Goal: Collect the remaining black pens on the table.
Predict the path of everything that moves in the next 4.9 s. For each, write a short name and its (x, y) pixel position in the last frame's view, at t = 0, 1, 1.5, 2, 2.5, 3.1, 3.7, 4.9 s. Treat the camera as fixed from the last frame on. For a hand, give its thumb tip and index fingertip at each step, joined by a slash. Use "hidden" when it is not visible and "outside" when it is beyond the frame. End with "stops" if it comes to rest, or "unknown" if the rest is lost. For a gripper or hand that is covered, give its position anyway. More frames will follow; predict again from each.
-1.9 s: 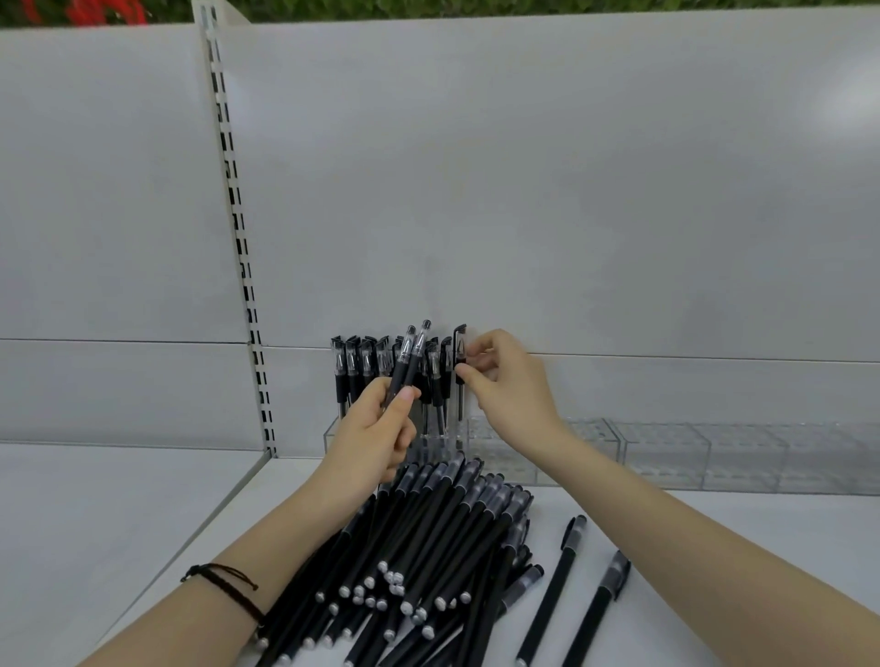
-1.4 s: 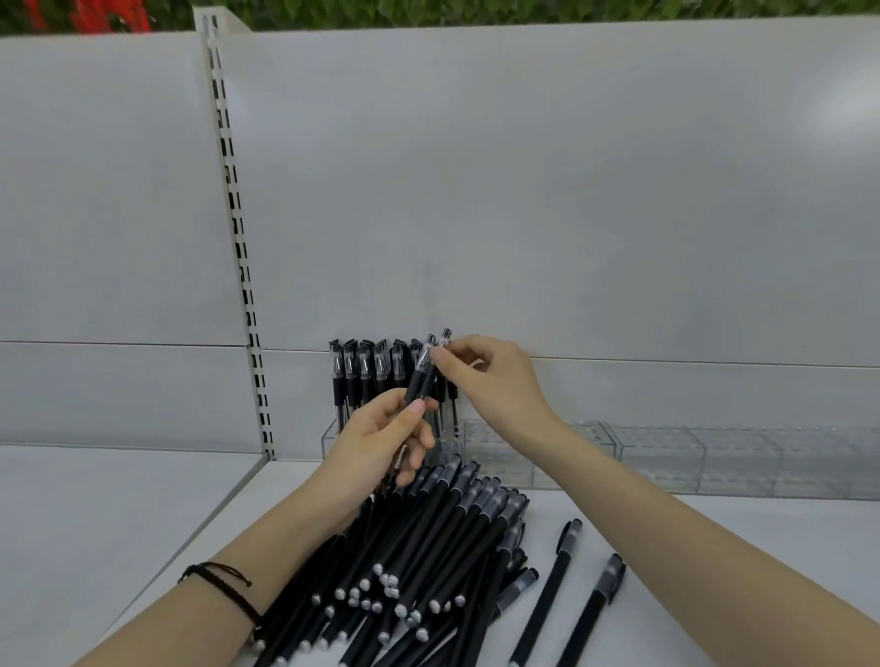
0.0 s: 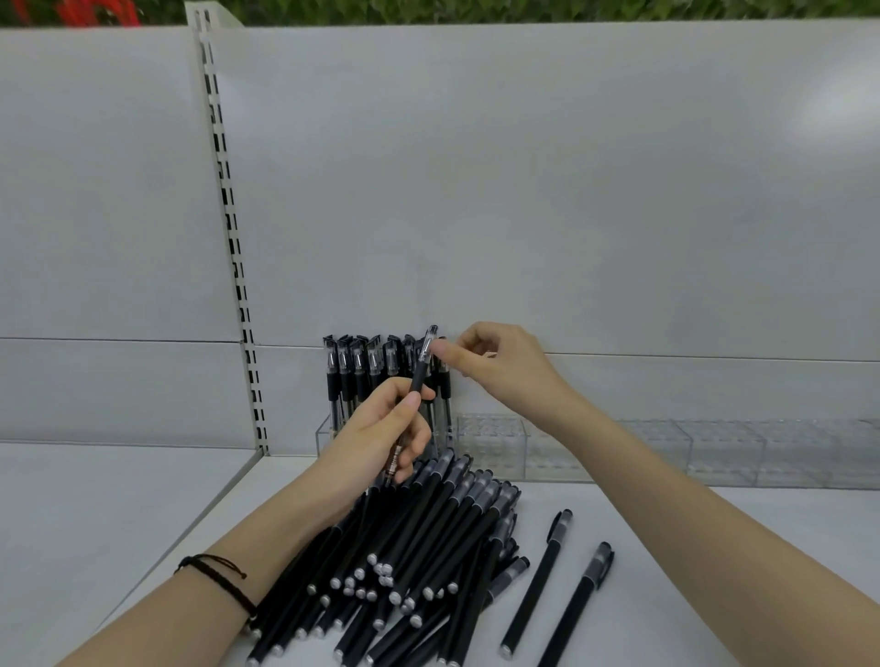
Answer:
clear gel pen with black grip: (415, 389) (446, 391) (454, 400) (454, 400) (454, 400) (454, 400) (454, 400) hidden
black capped pen: (576, 607) (576, 607) (576, 607) (576, 607) (546, 584) (524, 506) (488, 485) hidden
black capped pen: (536, 583) (536, 583) (536, 583) (536, 583) (536, 583) (536, 583) (527, 532) hidden
left hand: (417, 390)/(435, 394) (424, 452)/(415, 448) (449, 468)/(436, 465) (508, 473)/(483, 477) (554, 479)/(523, 505) (532, 458)/(539, 470) (487, 426)/(513, 439) (435, 372)/(454, 399)
right hand: (431, 337)/(448, 358) (437, 354)/(438, 357) (437, 382)/(471, 398) (552, 500)/(540, 488) (593, 517)/(585, 509) (554, 444)/(539, 420) (555, 463)/(543, 453) (501, 515)/(544, 530)

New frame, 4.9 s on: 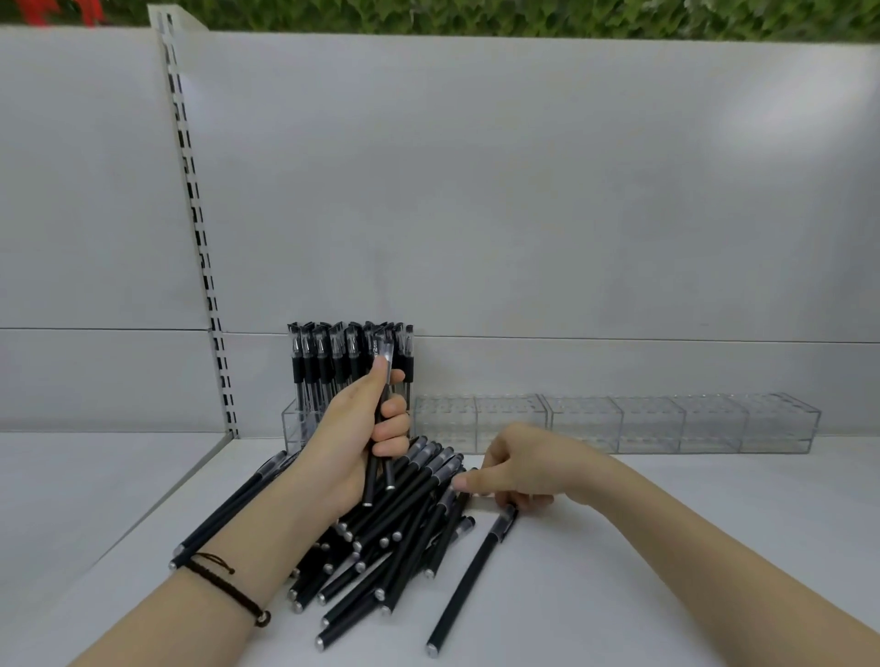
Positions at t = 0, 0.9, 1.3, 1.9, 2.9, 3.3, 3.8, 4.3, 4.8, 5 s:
bundle of black pens: (380, 421) (390, 428) (392, 427) (408, 440) (387, 420) (386, 422) (393, 428) (332, 406) (350, 411) (355, 413)
black capped pen: (470, 580) (470, 580) (470, 580) (470, 580) (470, 580) (502, 549) (451, 426) hidden hidden hidden
pair of black pens: hidden (503, 504) (524, 502) (499, 439) hidden hidden hidden hidden hidden hidden
small bunch of black pens: hidden hidden hidden hidden hidden hidden hidden hidden (419, 506) (448, 509)
left hand: (388, 352)/(406, 377) (404, 360)/(420, 383) (414, 366)/(424, 387) (409, 377)/(437, 392) (407, 356)/(402, 400) (402, 360)/(396, 402) (427, 382)/(434, 404) (348, 352)/(345, 376) (365, 357)/(363, 381) (372, 351)/(361, 388)
right hand: (448, 479)/(488, 493) (463, 477)/(500, 468) (477, 481)/(498, 471) (468, 400)/(475, 404) (484, 455)/(531, 471) (487, 508)/(515, 498) (448, 379)/(447, 368) (422, 436)/(451, 476) (408, 452)/(446, 466) (419, 460)/(444, 463)

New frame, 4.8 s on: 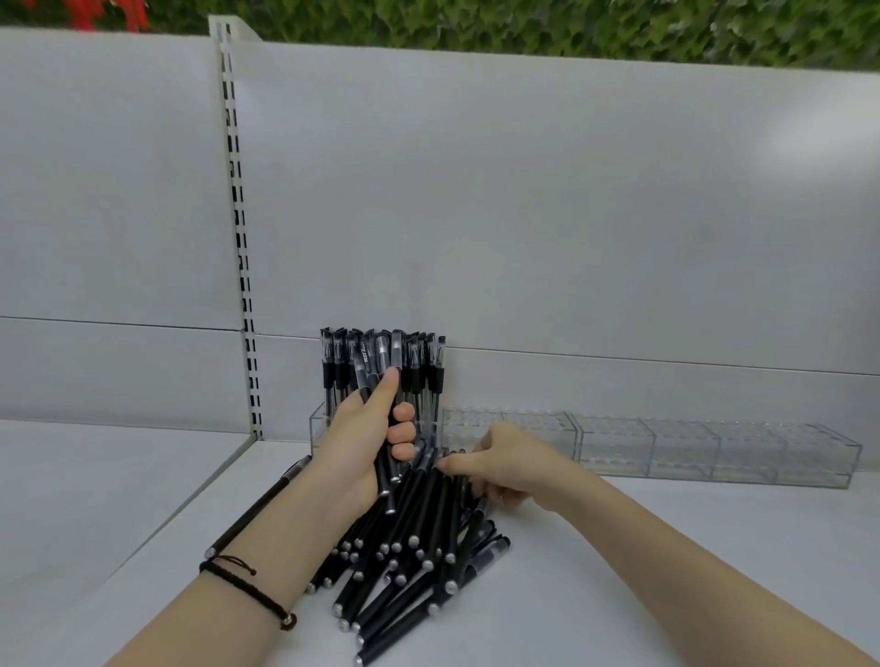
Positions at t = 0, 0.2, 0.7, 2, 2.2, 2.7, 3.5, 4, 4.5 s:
bundle of black pens: (384, 419) (389, 422) (390, 423) (411, 424) (407, 427) (411, 427) (440, 450) (419, 425) (412, 424)
small bunch of black pens: (447, 520) (476, 526) (491, 516) hidden hidden hidden hidden hidden hidden
black capped pen: hidden hidden hidden (500, 543) (500, 543) (553, 538) (466, 443) hidden hidden
black capped pen: hidden hidden (533, 547) (553, 550) (553, 550) (552, 524) (486, 433) hidden hidden
black capped pen: hidden (454, 616) (454, 616) (454, 616) (454, 616) (454, 616) (454, 616) (454, 616) (457, 598)
left hand: (400, 366)/(398, 390) (409, 361)/(396, 397) (421, 371)/(415, 395) (456, 391)/(439, 406) (448, 386)/(429, 403) (453, 393)/(451, 407) (482, 419)/(503, 438) (473, 410)/(455, 420) (463, 404)/(443, 419)
right hand: (437, 464)/(475, 481) (447, 473)/(473, 478) (446, 455)/(474, 455) (464, 426)/(498, 444) (469, 500)/(531, 504) (503, 505)/(523, 496) (477, 393)/(478, 404) (472, 433)/(472, 434) (511, 559)/(484, 533)

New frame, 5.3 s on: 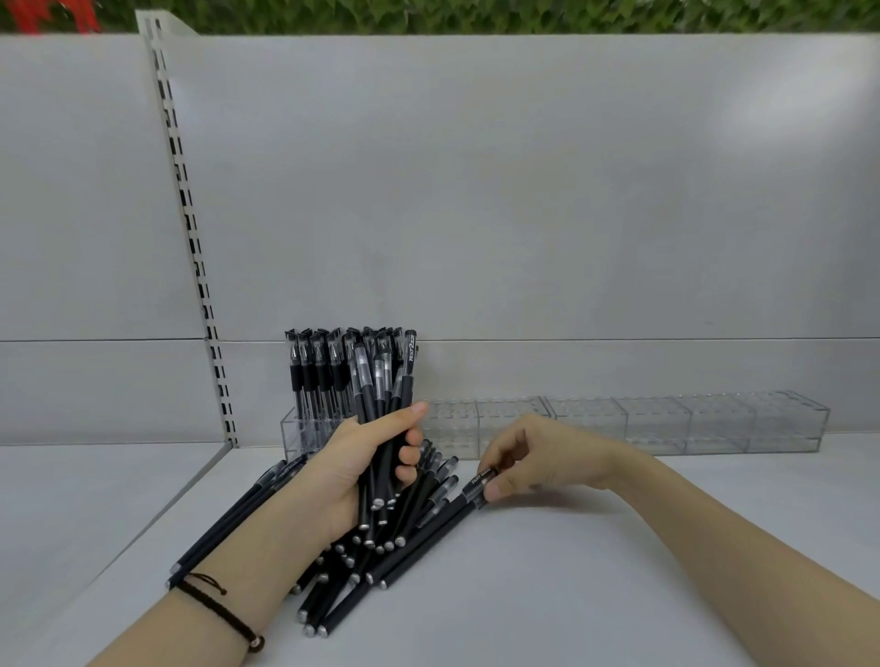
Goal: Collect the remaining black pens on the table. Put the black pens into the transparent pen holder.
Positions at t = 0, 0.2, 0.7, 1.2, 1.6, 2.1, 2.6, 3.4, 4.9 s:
bundle of black pens: (381, 429) (383, 432) (430, 446) (493, 386) (511, 422) (513, 427) (534, 380) (516, 382) (516, 392)
black capped pen: (439, 532) (444, 515) (471, 486) hidden hidden hidden hidden hidden hidden
black capped pen: (430, 527) (438, 501) (461, 449) hidden hidden hidden hidden hidden hidden
black capped pen: hidden hidden hidden hidden hidden hidden hidden (605, 312) (579, 380)
left hand: (434, 411)/(420, 429) (432, 410)/(436, 429) (476, 424)/(486, 428) (544, 390)/(526, 372) (552, 436)/(533, 418) (561, 433)/(539, 402) (568, 374)/(560, 366) (550, 369)/(543, 365) (550, 368)/(546, 366)
right hand: (482, 499)/(477, 488) (480, 462)/(471, 452) (465, 387)/(463, 384) (516, 331)/(516, 312) (527, 353)/(522, 346) (508, 370)/(502, 337) (583, 362)/(575, 366) (592, 313)/(598, 310) (556, 332)/(564, 361)

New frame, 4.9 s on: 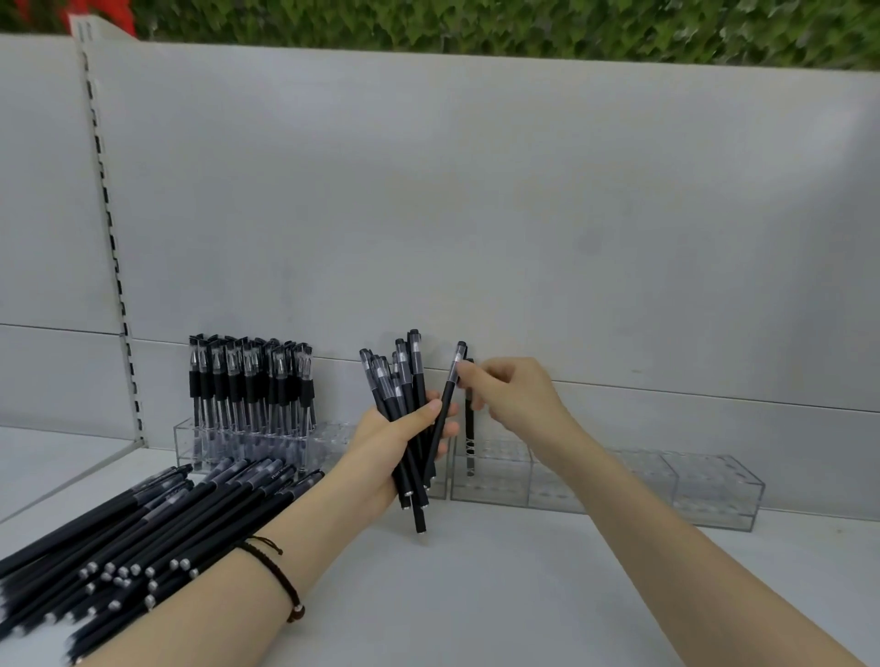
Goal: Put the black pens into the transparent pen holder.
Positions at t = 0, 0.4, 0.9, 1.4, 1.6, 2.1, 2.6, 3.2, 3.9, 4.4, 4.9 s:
black capped pen: (444, 411) (488, 359) (478, 394) (471, 425) stops
black capped pen: hidden hidden (440, 406) (444, 400) (454, 396) (499, 365) (474, 424) stops
black capped pen: hidden hidden hidden hidden hidden hidden hidden (438, 419) (512, 373) (491, 419) (490, 420)
black capped pen: hidden hidden hidden hidden hidden hidden hidden hidden hidden (437, 415) (454, 423)
left hand: (443, 403)/(446, 399) (432, 384)/(443, 402) (439, 399)/(444, 394) (443, 401)/(446, 393) (448, 401)/(460, 393) (425, 388)/(438, 405) (432, 384)/(430, 399) (447, 401)/(457, 401) (421, 384)/(428, 373) (437, 393)/(447, 395) (446, 398)/(459, 397)
right hand: (458, 364)/(463, 396) (500, 321)/(502, 336) (475, 362)/(485, 369) (459, 350)/(468, 374) (465, 336)/(467, 354) (515, 301)/(511, 324) (462, 364)/(479, 377) (457, 356)/(463, 365) (525, 317)/(525, 320) (485, 359)/(490, 360) (460, 354)/(465, 357)

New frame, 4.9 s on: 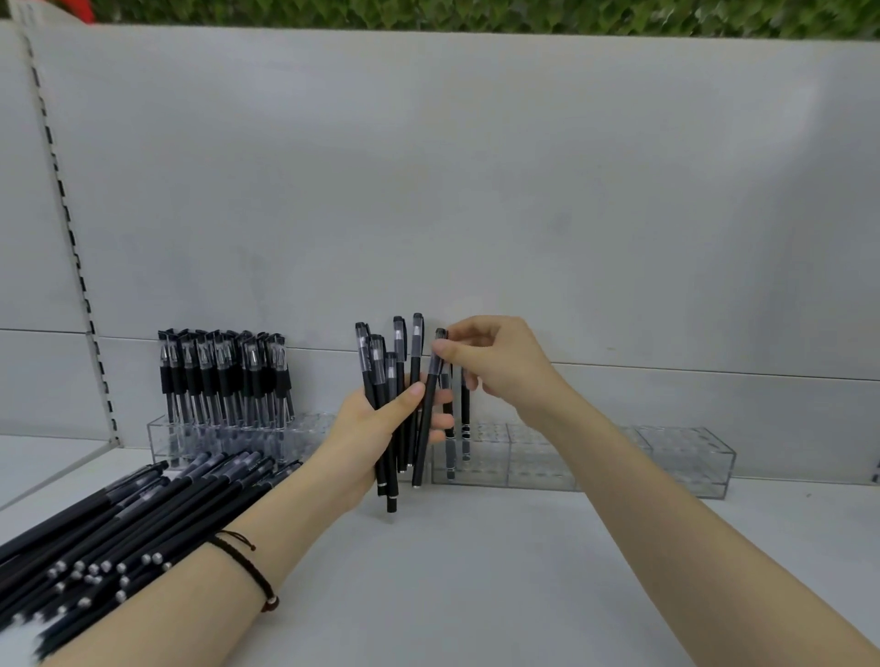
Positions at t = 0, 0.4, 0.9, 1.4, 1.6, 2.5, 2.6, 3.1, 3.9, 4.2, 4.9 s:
black capped pen: (429, 406) (478, 359) (464, 390) (466, 407) stops
black capped pen: hidden hidden hidden (429, 386) (430, 382) (468, 406) (468, 414) stops
black capped pen: hidden hidden hidden (416, 390) (415, 388) (399, 388) (408, 391) (429, 396) (491, 361) (483, 402) (483, 402)
black capped pen: hidden hidden hidden hidden hidden hidden hidden hidden (404, 440) (409, 438) (425, 428)
left hand: (421, 383)/(436, 381) (408, 380)/(412, 379) (406, 379)/(408, 380) (428, 384)/(440, 383) (427, 382)/(438, 381) (411, 371)/(402, 388) (415, 375)/(415, 387) (432, 379)/(445, 392) (428, 379)/(421, 401) (430, 384)/(435, 401) (430, 381)/(442, 377)
right hand: (434, 338)/(439, 340) (484, 299)/(487, 293) (454, 337)/(458, 332) (449, 307)/(447, 329) (439, 318)/(444, 329) (461, 353)/(476, 356) (460, 368)/(476, 370) (437, 334)/(447, 349) (490, 310)/(496, 317) (468, 356)/(499, 375) (452, 352)/(445, 349)

